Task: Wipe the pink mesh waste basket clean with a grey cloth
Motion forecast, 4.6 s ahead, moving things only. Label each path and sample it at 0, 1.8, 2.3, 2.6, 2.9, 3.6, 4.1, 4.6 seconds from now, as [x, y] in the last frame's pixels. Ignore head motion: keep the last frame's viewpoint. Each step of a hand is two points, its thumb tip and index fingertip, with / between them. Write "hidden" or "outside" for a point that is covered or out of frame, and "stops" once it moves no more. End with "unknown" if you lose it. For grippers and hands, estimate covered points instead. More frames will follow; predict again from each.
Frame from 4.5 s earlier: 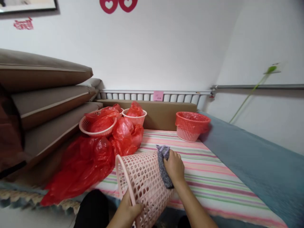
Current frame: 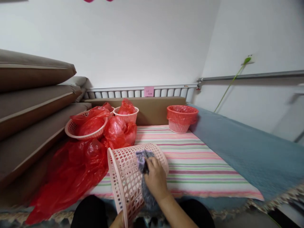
pink mesh waste basket: [136, 179] hidden hidden hidden [127, 181] [124, 181] [131, 173] [134, 177]
grey cloth: [146, 174] [155, 166] [139, 160] [113, 183] [140, 176] [136, 180] [118, 198] [119, 190]
right hand: [150, 173]/[144, 158] [157, 157]/[155, 149] [140, 165]/[138, 157] [119, 195]/[110, 182] [143, 168]/[137, 161] [135, 167]/[134, 160] [123, 210]/[116, 198] [117, 170]/[112, 167]

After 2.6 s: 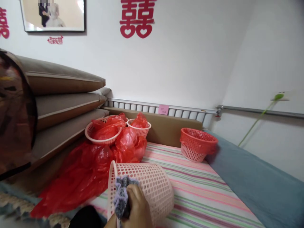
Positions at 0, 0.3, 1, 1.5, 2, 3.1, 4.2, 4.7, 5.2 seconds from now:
pink mesh waste basket: hidden [136, 200] [134, 199] [140, 192] [143, 199] hidden [137, 200] [140, 194] [136, 201]
grey cloth: [122, 198] [148, 200] [145, 203] [125, 218] [128, 208] [131, 190] [164, 199] [121, 201] [165, 196]
right hand: [126, 214]/[120, 196] [152, 191]/[147, 181] [145, 186]/[144, 178] outside/[123, 216] [128, 184]/[124, 179] [134, 202]/[132, 191] [163, 185]/[166, 180] [123, 210]/[120, 202] [167, 182]/[166, 178]

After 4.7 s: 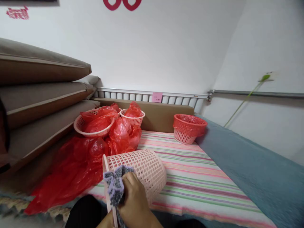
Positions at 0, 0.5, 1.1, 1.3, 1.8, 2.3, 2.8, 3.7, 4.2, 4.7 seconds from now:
pink mesh waste basket: [135, 179] [131, 187] [131, 189] [139, 181] [130, 192] [133, 193] [137, 184] [135, 186] [135, 187] [134, 189]
grey cloth: [116, 189] [159, 178] [151, 184] [117, 188] [154, 180] [146, 189] [122, 194] [135, 192] [141, 192] [165, 181]
left hand: [130, 212]/[135, 201] [135, 227]/[141, 197] [132, 210]/[136, 180] [129, 213]/[133, 196] [130, 225]/[135, 199] [132, 224]/[138, 192] outside/[135, 205] outside/[142, 197] unknown
right hand: [118, 197]/[115, 191] [161, 165]/[161, 162] [149, 169]/[148, 163] [123, 194]/[119, 187] [156, 167]/[154, 162] [144, 173]/[143, 166] [128, 190]/[124, 185] [134, 170]/[132, 162] [145, 180]/[141, 174] [167, 168]/[168, 166]

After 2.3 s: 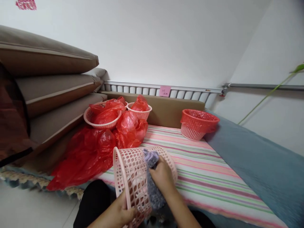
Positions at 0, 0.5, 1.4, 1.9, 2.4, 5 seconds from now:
pink mesh waste basket: [142, 182] [145, 174] [144, 175] [143, 177] [142, 178] [146, 177]
grey cloth: [152, 179] [131, 182] [143, 181] [148, 182] [171, 173] [170, 173]
left hand: [141, 209]/[146, 181] [141, 213]/[142, 192] [146, 213]/[150, 186] unknown
right hand: [151, 165]/[150, 158] [136, 179]/[133, 174] [141, 161]/[140, 154] [152, 171]/[149, 165] [174, 161]/[174, 160] [172, 160]/[173, 158]

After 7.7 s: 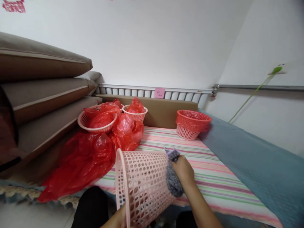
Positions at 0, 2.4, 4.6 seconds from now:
pink mesh waste basket: [145, 186] [146, 174] [143, 183]
grey cloth: [173, 173] [127, 185] [153, 181]
left hand: [143, 225]/[148, 194] [138, 216]/[138, 202] [145, 208]/[146, 186]
right hand: [172, 160]/[172, 159] [129, 196]/[128, 189] [152, 164]/[151, 158]

